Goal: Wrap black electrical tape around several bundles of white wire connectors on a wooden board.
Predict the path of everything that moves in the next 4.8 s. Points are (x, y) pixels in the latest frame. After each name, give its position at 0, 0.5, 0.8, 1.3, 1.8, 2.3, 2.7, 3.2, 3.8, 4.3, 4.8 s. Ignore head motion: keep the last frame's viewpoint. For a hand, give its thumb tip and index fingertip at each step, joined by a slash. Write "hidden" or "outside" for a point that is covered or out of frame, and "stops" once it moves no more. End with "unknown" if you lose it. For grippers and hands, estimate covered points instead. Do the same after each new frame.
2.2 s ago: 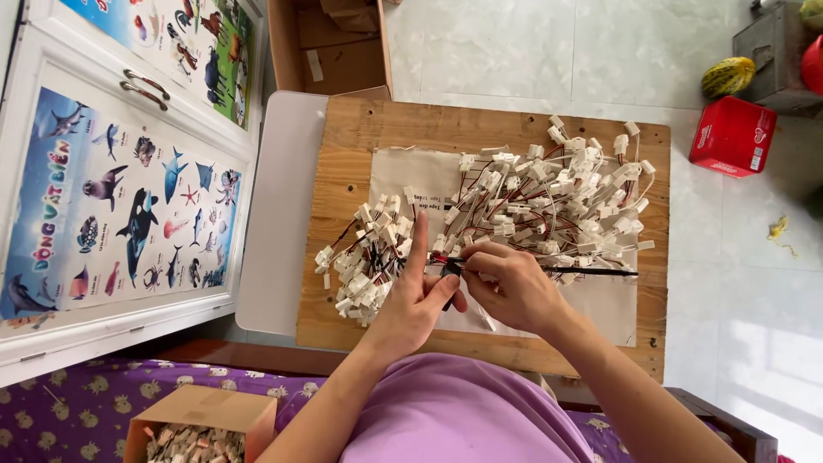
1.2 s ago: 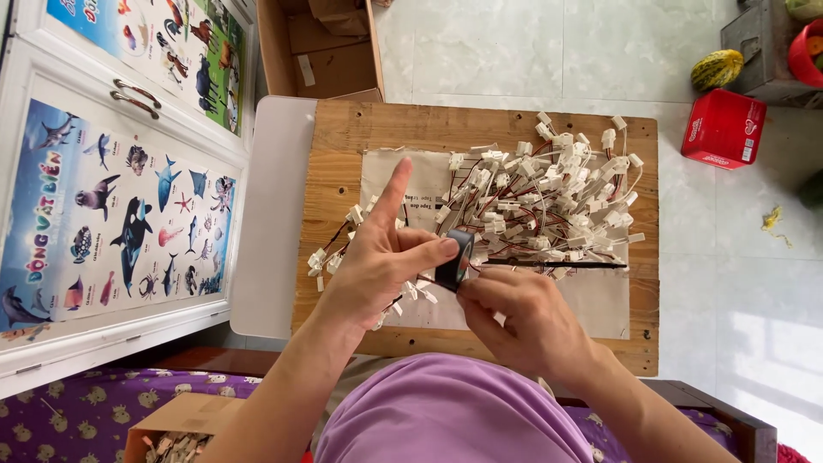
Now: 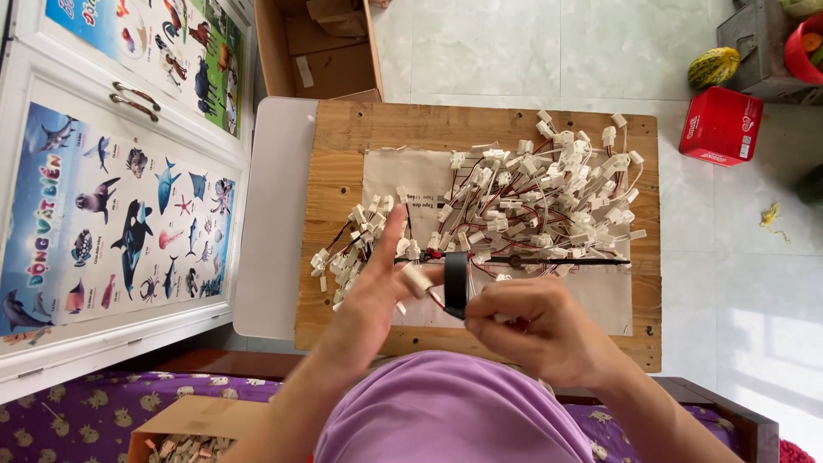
black electrical tape roll: (455, 284) (442, 280) (434, 288) (430, 346) (400, 249) (356, 234) (413, 211) (393, 242) (438, 292) (449, 282) (448, 284)
wire bundle with white connectors: (455, 313) (446, 289) (453, 291) (425, 337) (438, 283) hidden hidden hidden hidden hidden hidden
wire bundle with white connectors: hidden hidden hidden hidden hidden hidden (448, 211) (439, 255) (449, 258) stops
left hand: (421, 281)/(400, 213) (443, 310)/(407, 241) (450, 308)/(453, 262) (437, 300)/(442, 314) (433, 263)/(416, 235) (391, 241)/(362, 224) (443, 215)/(420, 195) (420, 249)/(404, 228) (436, 290)/(414, 235) (452, 267)/(401, 213) (450, 254)/(416, 216)
right hand: (478, 324)/(472, 327) (462, 304)/(456, 306) (458, 301)/(451, 268) (455, 317)/(444, 306) (437, 298)/(433, 292) (448, 225)/(421, 221) (450, 226)/(439, 197) (448, 264)/(445, 254) (468, 271)/(465, 266) (465, 273)/(461, 267) (463, 279)/(459, 267)

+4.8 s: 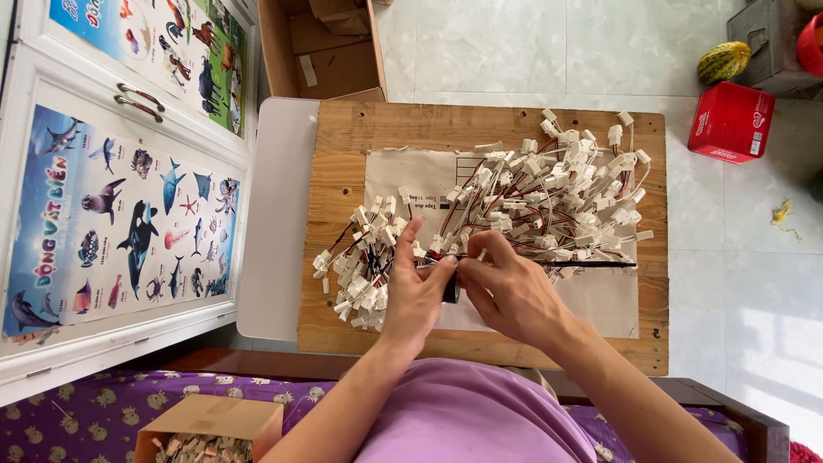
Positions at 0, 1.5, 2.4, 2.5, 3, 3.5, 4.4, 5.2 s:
black electrical tape roll: (450, 286) (456, 286) (438, 342) (425, 319) (396, 258) (363, 239) (395, 247) (453, 284)
wire bundle with white connectors: (457, 260) (463, 277) (448, 312) (465, 279) (430, 281) hidden hidden hidden
left hand: (452, 256)/(419, 216) (445, 303)/(413, 248) (442, 299)/(452, 308) (428, 293)/(435, 299) (431, 265)/(412, 240) (395, 240)/(364, 221) (420, 247)/(406, 231) (459, 266)/(409, 212)
right hand: (465, 281)/(461, 270) (481, 295)/(471, 293) (461, 298)/(459, 293) (468, 283)/(460, 277) (438, 299)/(430, 299) (457, 229)/(449, 226) (455, 265)/(457, 258) (472, 271)/(465, 267)

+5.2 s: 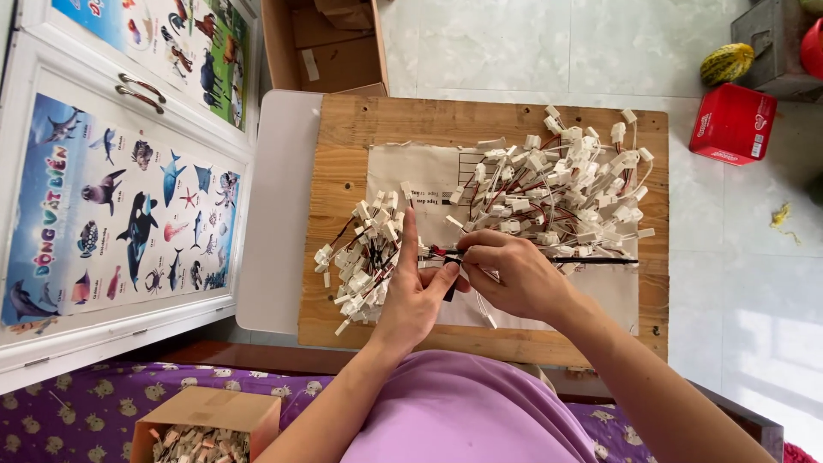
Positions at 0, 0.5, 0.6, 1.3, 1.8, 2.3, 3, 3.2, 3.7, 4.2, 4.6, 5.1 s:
black electrical tape roll: (450, 283) (447, 282) (448, 268) (446, 290) (444, 275) (440, 277) (473, 290) (448, 292) (446, 295) (435, 329) (411, 273) (406, 249)
wire bundle with white connectors: (453, 255) (456, 255) (448, 270) (448, 290) (449, 297) (445, 294) (494, 272) (456, 265) (456, 266) (449, 284) (461, 279) (445, 300)
left hand: (456, 265)/(407, 211) (444, 248)/(409, 207) (425, 236)/(397, 201) (415, 280)/(389, 217) (451, 246)/(446, 190) (438, 243)/(410, 183) (468, 318)/(430, 216) (436, 309)/(421, 266) (459, 296)/(456, 241) (444, 283)/(451, 297) (427, 270)/(428, 264) (433, 251)/(415, 225)
right hand: (469, 271)/(462, 266) (466, 275)/(459, 265) (468, 287)/(463, 279) (479, 296)/(467, 296) (466, 314)/(461, 308) (455, 300)/(454, 294) (485, 272)/(473, 268) (482, 278)/(469, 277) (464, 278)/(459, 264) (460, 288)/(458, 279) (470, 271)/(456, 270) (462, 269)/(445, 266)

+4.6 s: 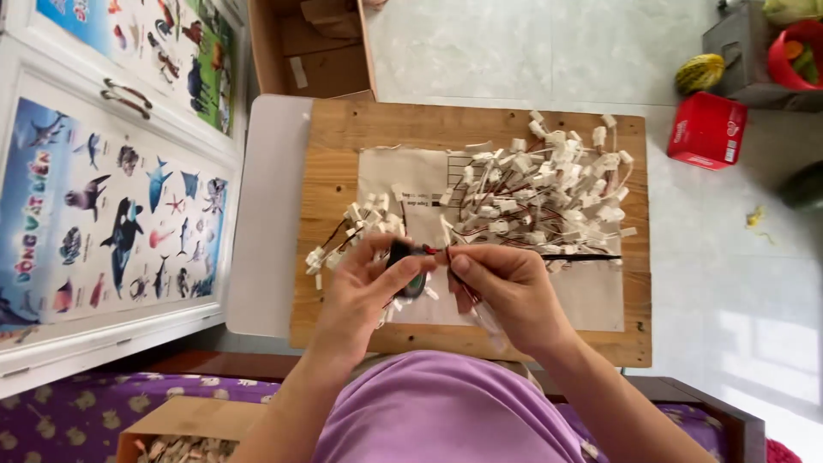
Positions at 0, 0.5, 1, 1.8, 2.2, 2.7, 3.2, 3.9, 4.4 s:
black electrical tape roll: (406, 269) (401, 245) (358, 233) (388, 240) (422, 280) (449, 281) (447, 275) (475, 271) (469, 256)
wire bundle with white connectors: (457, 274) (440, 295) hidden hidden hidden hidden hidden hidden hidden
wire bundle with white connectors: hidden hidden hidden (443, 255) (449, 259) (451, 257) (452, 253) (491, 263) (486, 272)
left hand: (422, 265)/(424, 260) (429, 246)/(411, 221) (392, 233)/(366, 213) (414, 248)/(398, 223) (430, 283)/(405, 236) (451, 262)/(401, 209) (450, 255)/(414, 207) (469, 288)/(403, 175) (475, 268)/(423, 166)
right hand: (466, 265)/(451, 265) (457, 264)/(440, 262) (481, 258)/(489, 260) (454, 260)/(452, 251) (463, 270)/(463, 264) (465, 272)/(460, 266) (464, 272)/(454, 260) (474, 274)/(473, 267) (482, 288)/(466, 280)

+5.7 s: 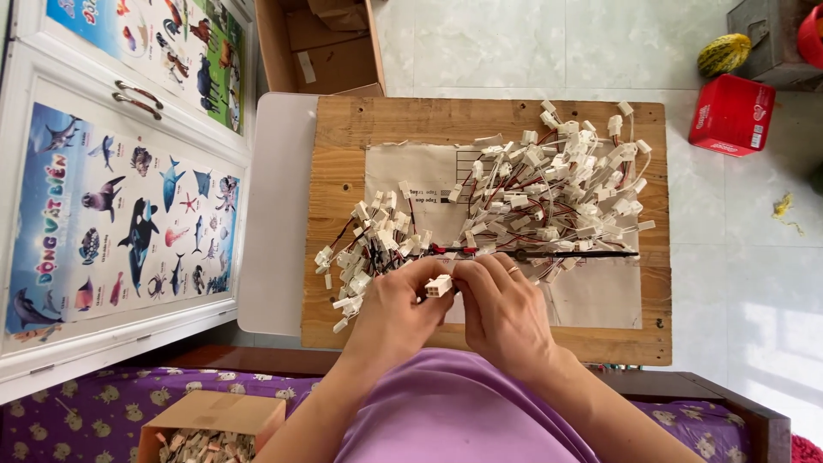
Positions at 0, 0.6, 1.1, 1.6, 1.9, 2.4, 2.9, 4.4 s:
black electrical tape roll: (426, 296) (415, 254) (363, 244) (420, 201) (398, 239) (396, 255) (450, 278) (454, 281)
wire bundle with white connectors: hidden hidden hidden (461, 204) (448, 253) (447, 254) (452, 255) (455, 300)
left hand: (450, 291)/(452, 275) (441, 262)/(428, 239) (392, 243)/(368, 232) (447, 207)/(426, 192) (424, 255)/(409, 231) (406, 267)/(405, 240) (454, 272)/(409, 207) (381, 235)/(389, 196)
right hand: (464, 286)/(456, 272) (449, 297)/(439, 293) (462, 176)/(458, 170) (455, 211)/(452, 193) (461, 256)/(454, 248) (464, 265)/(462, 261) (466, 267)/(458, 261) (480, 300)/(470, 300)

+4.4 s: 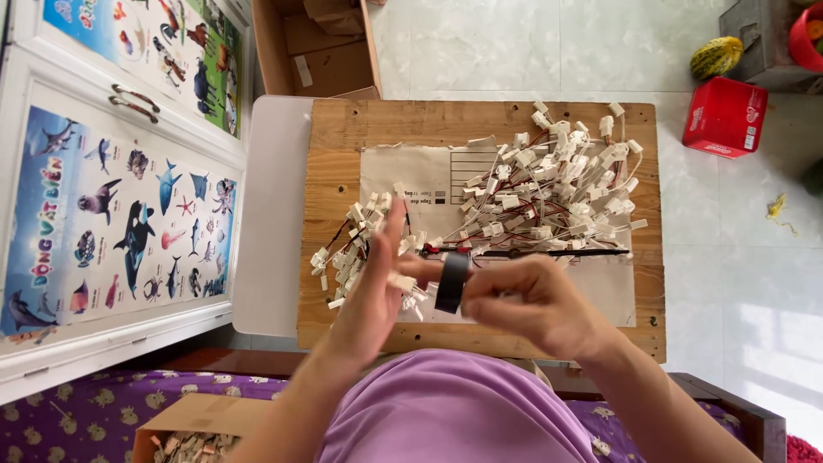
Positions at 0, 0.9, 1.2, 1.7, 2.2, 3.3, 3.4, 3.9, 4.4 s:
black electrical tape roll: (451, 282) (431, 306) (435, 296) (439, 330) (407, 251) (429, 250) (415, 245) (383, 260) (452, 279)
wire bundle with white connectors: (453, 301) (449, 287) (451, 275) (431, 309) (443, 283) hidden hidden hidden hidden
wire bundle with white connectors: hidden hidden hidden hidden hidden (470, 280) (458, 272) (443, 256) (450, 256)
left hand: (379, 236)/(387, 198) (447, 301)/(452, 257) (454, 290)/(447, 275) (436, 290)/(446, 294) (441, 258)/(422, 233) (455, 257)/(449, 246) (440, 251)/(433, 240) (399, 252)/(403, 249) (453, 273)/(402, 210)
right hand: (478, 301)/(468, 301) (460, 297)/(451, 275) (463, 280)/(452, 267) (443, 310)/(438, 307) (446, 280)/(439, 284) (485, 293)/(478, 290) (471, 283)/(464, 278) (456, 266)/(463, 257) (469, 267)/(462, 260)

